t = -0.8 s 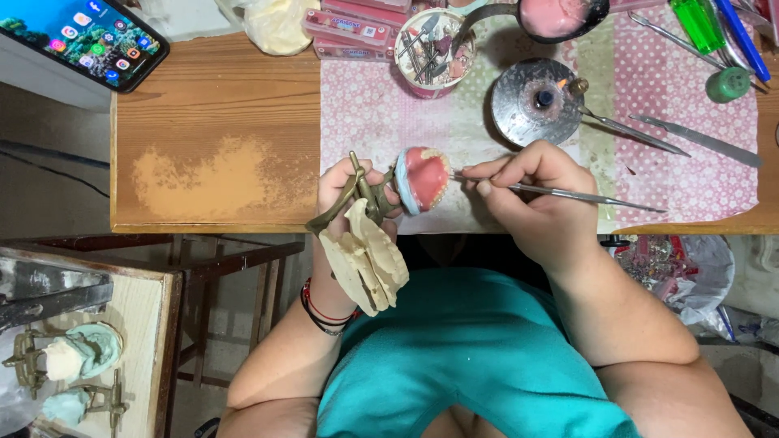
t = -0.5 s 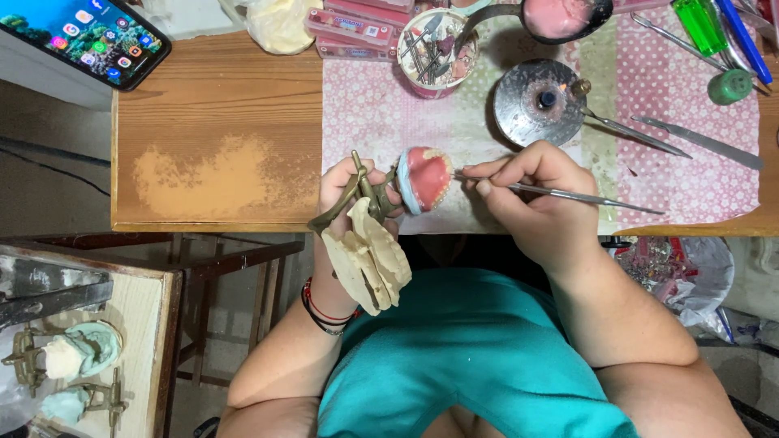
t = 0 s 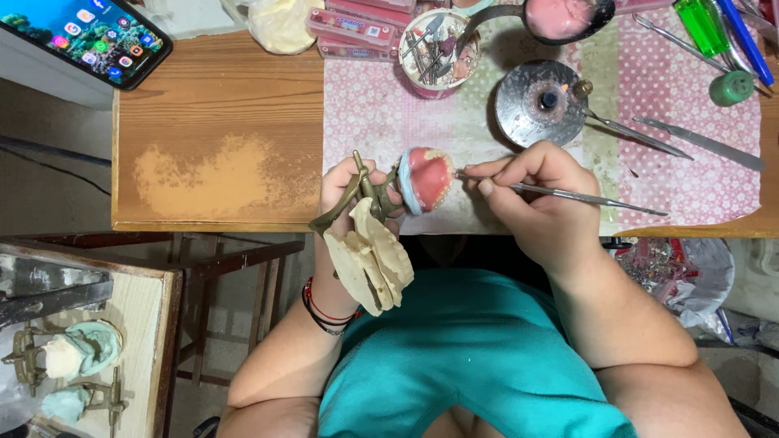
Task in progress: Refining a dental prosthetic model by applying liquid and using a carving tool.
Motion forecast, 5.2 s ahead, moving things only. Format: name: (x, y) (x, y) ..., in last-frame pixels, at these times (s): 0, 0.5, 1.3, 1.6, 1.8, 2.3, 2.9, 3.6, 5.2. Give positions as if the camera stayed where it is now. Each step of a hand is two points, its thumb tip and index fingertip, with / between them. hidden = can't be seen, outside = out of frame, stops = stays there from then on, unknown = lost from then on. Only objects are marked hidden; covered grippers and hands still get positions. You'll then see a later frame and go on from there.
brass dental articulator with pink denture and plaster cast: (380, 219) (379, 219) (380, 219) (382, 220) (381, 220) (382, 220) (382, 220) (381, 221) (386, 238)
left hand: (366, 166)/(375, 161) (366, 166)/(376, 165) (368, 164)/(380, 170) (365, 164)/(379, 170) (367, 161)/(380, 170) (366, 163)/(380, 169) (368, 164)/(379, 167) (369, 168)/(378, 166) (411, 246)/(367, 192)

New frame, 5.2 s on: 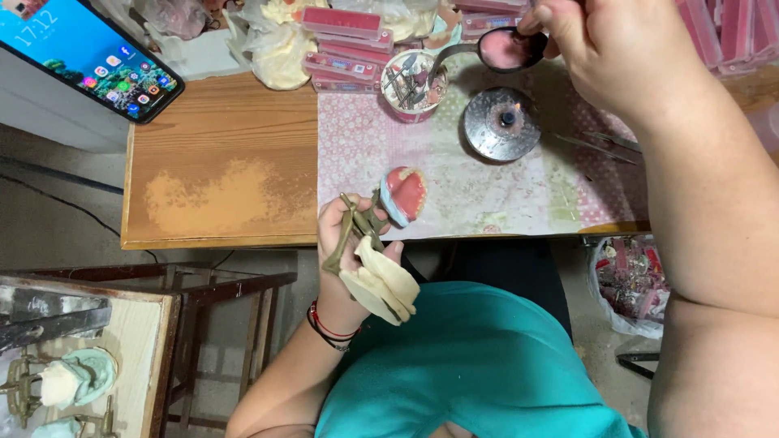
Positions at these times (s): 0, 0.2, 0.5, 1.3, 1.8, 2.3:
double-ended metal wax carving tool: hidden hidden (638, 136) (516, 214) (517, 211) (552, 217)
left hand: (399, 245)/(358, 200) (397, 243)/(364, 204) (382, 241)/(359, 213) (383, 229)/(344, 202) (386, 231)/(348, 204) (381, 239)/(353, 212)

